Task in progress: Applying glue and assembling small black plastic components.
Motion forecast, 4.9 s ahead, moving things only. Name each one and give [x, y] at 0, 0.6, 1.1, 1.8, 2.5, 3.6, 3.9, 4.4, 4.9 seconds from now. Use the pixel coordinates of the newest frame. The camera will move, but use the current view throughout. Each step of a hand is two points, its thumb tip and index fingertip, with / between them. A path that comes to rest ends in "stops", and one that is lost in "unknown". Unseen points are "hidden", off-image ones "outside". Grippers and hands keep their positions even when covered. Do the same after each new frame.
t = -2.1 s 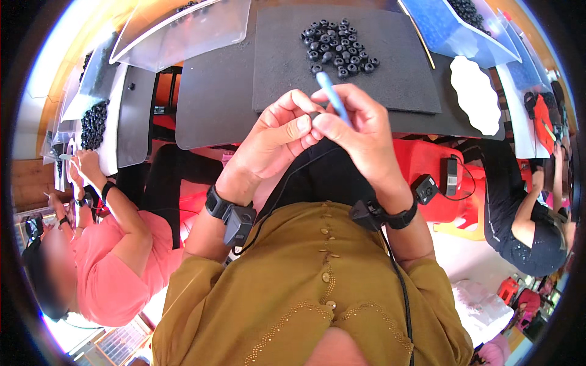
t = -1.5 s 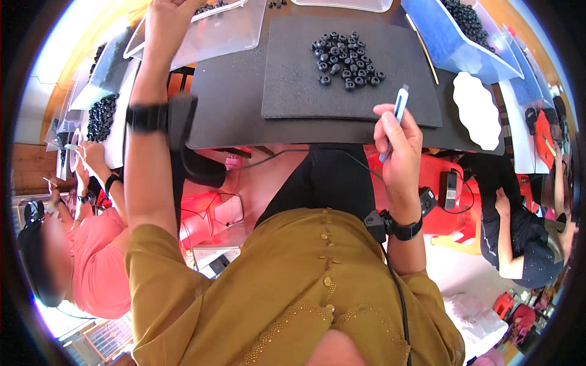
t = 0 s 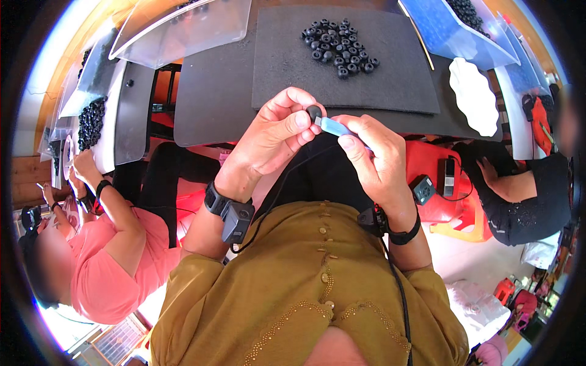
light blue craft knife: [341, 131] [341, 134] [339, 136] [372, 111] [359, 102] [358, 100] [358, 107] [405, 107] [402, 121]
small black plastic cap: [313, 113] [317, 118] [315, 120] [313, 129] [322, 125] [322, 150] [319, 127] [226, 2] hidden
left hand: [302, 114]/[310, 103] [305, 117]/[311, 111] [306, 117]/[306, 113] [301, 129]/[308, 125] [308, 123]/[318, 119] [311, 139]/[316, 131] [307, 126]/[313, 122] [219, 14]/[215, 6] [313, 54]/[320, 40]
right hand: [341, 137]/[341, 124] [345, 142]/[345, 128] [344, 143]/[345, 131] [369, 116]/[369, 107] [343, 116]/[336, 110] [366, 108]/[367, 108] [340, 123]/[340, 109] [384, 108]/[377, 100] [386, 122]/[383, 113]

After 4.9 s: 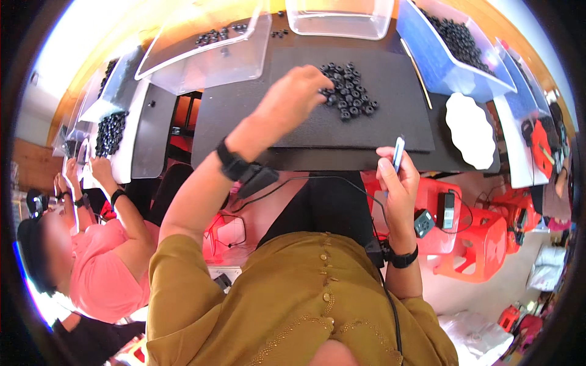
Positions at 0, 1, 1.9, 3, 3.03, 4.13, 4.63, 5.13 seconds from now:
light blue craft knife: [396, 160] [338, 164] [331, 165] [374, 129] [368, 134] [378, 160] [377, 158] [354, 161]
small black plastic cap: hidden [305, 146] [303, 147] [304, 166] [305, 166] hidden hidden hidden
small black plastic cap: hidden [325, 112] [325, 112] [325, 112] [325, 112] [325, 112] [312, 130] [297, 151]
left hand: [319, 98]/[326, 84] [291, 147]/[305, 132] [287, 148]/[299, 139] [301, 179]/[304, 174] [297, 165]/[300, 162] [321, 95]/[326, 90] [317, 107]/[323, 97] [299, 156]/[297, 142]
right hand: [382, 161]/[380, 153] [342, 171]/[340, 159] [333, 173]/[334, 160] [369, 140]/[362, 135] [367, 142]/[359, 136] [366, 164]/[361, 160] [366, 163]/[362, 159] [349, 164]/[341, 157]

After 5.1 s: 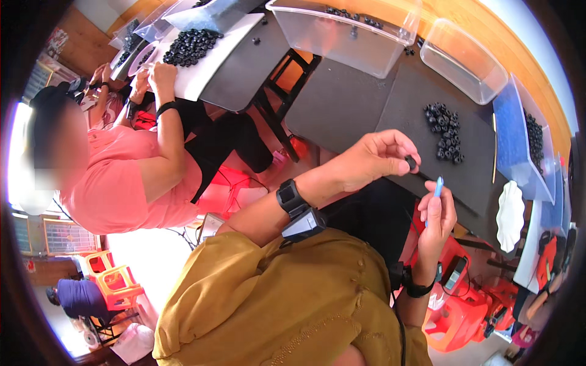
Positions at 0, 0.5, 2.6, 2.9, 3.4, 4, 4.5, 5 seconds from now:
light blue craft knife: [437, 193] [416, 188] [458, 191] [457, 174] [453, 176] [442, 180] [421, 190] [418, 219]
small black plastic cap: hidden hidden hidden hidden [431, 131] [419, 171] [407, 176] [400, 156]
left hand: [407, 167]/[410, 155] [395, 160]/[402, 150] [373, 17]/outside [436, 151]/[439, 143] [429, 136]/[434, 130] [418, 170]/[421, 165] [407, 171]/[409, 169] [403, 157]/[409, 153]
right hand: [433, 194]/[427, 184] [415, 191]/[416, 184] [449, 189]/[447, 186] [451, 177]/[450, 175] [446, 177]/[446, 174] [426, 180]/[427, 171] [410, 189]/[409, 187] [414, 221]/[414, 221]

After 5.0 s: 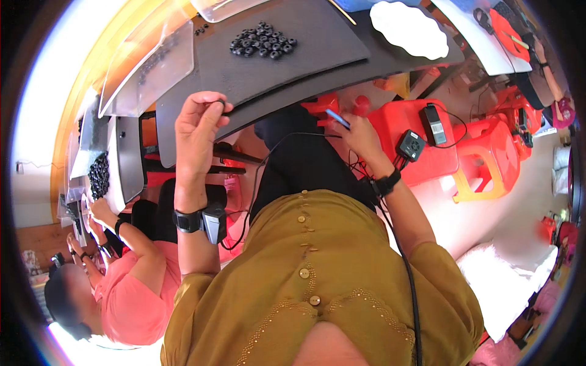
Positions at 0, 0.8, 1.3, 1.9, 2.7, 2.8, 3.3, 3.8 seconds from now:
small black plastic cap: [222, 106] [202, 99] hidden hidden [214, 78] stops
black smartphone: hidden hidden hidden hidden [331, 137] [329, 136] [340, 124] [338, 123]
left hand: [217, 105]/[218, 98] [201, 102]/[197, 95] [207, 94]/[205, 89] [211, 93]/[208, 89] [213, 80]/[217, 67] [237, 98]/[246, 86] [337, 142]/[331, 126] [350, 142]/[320, 111]
right hand: [335, 125]/[339, 124] [269, 39]/[271, 38] [251, 39]/[250, 40] [256, 39]/[253, 40] [332, 112]/[327, 112] [333, 113]/[328, 113] [343, 115]/[335, 112] [335, 111]/[328, 108]

